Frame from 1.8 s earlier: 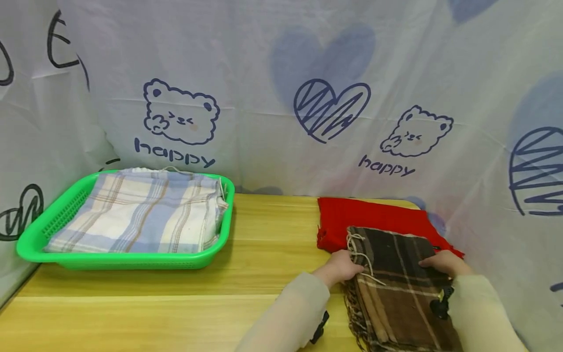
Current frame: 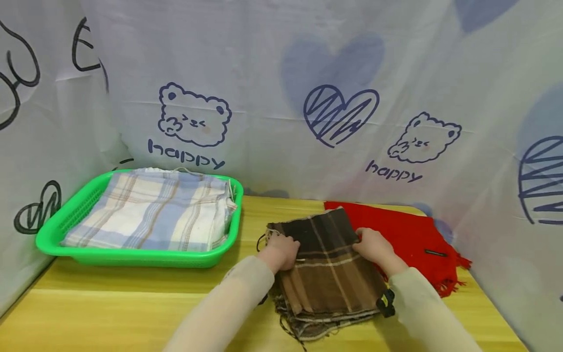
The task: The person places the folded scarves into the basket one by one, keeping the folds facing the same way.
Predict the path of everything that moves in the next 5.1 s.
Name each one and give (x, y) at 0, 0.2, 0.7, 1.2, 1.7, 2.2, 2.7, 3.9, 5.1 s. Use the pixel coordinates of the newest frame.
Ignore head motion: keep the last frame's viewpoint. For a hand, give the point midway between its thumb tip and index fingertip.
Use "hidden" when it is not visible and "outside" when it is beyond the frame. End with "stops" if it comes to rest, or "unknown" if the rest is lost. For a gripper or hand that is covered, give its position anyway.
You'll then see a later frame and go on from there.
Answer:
brown plaid scarf: (325, 266) (313, 267) (316, 269) (305, 271) (295, 271) (292, 271) (291, 273) (290, 274) (288, 279)
left hand: (292, 249) (283, 254) (294, 244) (283, 247) (278, 254) (277, 267) (280, 265) (258, 245) unknown
right hand: (348, 237) (337, 234) (302, 272) (291, 280) (289, 274) (290, 283) (299, 281) (320, 271) (304, 275)

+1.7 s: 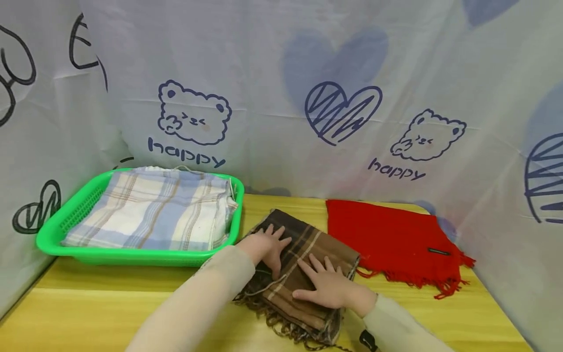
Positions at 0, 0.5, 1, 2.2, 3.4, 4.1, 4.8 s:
brown plaid scarf: (296, 270) (293, 271) (293, 273) (291, 273) (289, 279) (287, 285) (290, 285)
left hand: (279, 254) (278, 267) (281, 264) (259, 244) unknown
right hand: (290, 273) (291, 282) (300, 281) (322, 270) (305, 274) (291, 292) (294, 290)

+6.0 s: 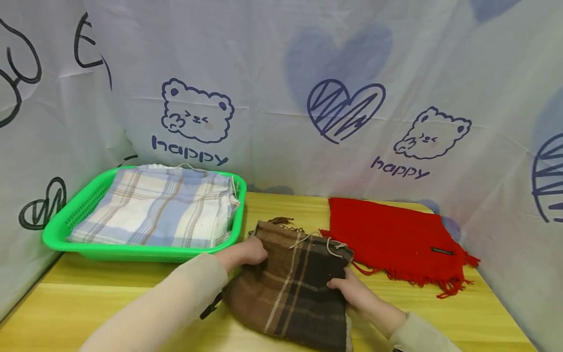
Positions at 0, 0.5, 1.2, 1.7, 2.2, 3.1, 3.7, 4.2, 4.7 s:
brown plaid scarf: (293, 286) (301, 269) (265, 190) (207, 169) (168, 185) (171, 204) (175, 211) (175, 213) (175, 218)
left hand: (263, 249) (269, 228) (227, 149) (170, 139) (133, 154) unknown
right hand: (328, 269) (341, 240) (307, 172) (256, 157) (223, 171) (214, 190) (210, 199) (210, 197) (209, 205)

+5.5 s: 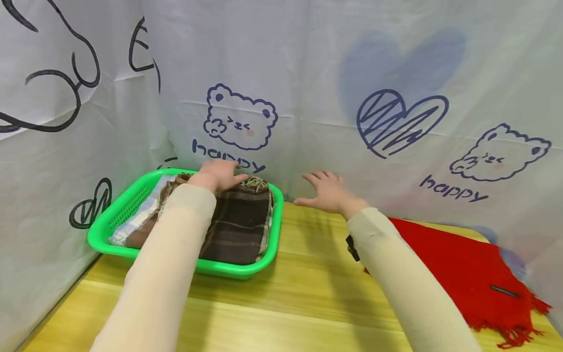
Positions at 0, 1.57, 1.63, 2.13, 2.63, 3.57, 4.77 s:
red scarf: (449, 269) (445, 266) (445, 266) (434, 270) (421, 271) (391, 275) (380, 287)
left hand: (244, 172) (388, 269) (388, 270) (382, 280) (365, 298) (356, 268) (351, 267)
right hand: (296, 188) (443, 273) (442, 275) (434, 278) (423, 279) (408, 267) (378, 290)

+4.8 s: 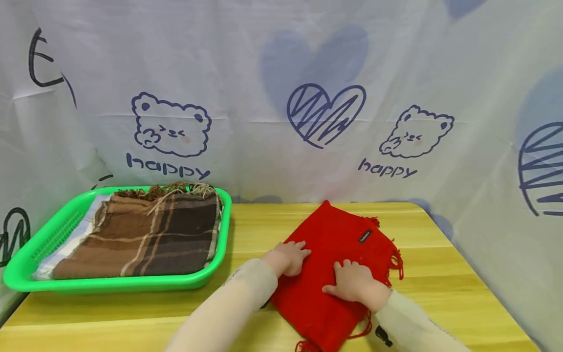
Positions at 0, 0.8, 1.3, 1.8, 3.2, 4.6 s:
red scarf: (332, 269) (317, 271) (314, 271) (306, 270) (312, 268) hidden
left hand: (304, 255) (292, 266) (288, 250) (277, 263) (255, 240) unknown
right hand: (328, 272) (323, 261) (316, 281) (322, 267) (348, 253) unknown

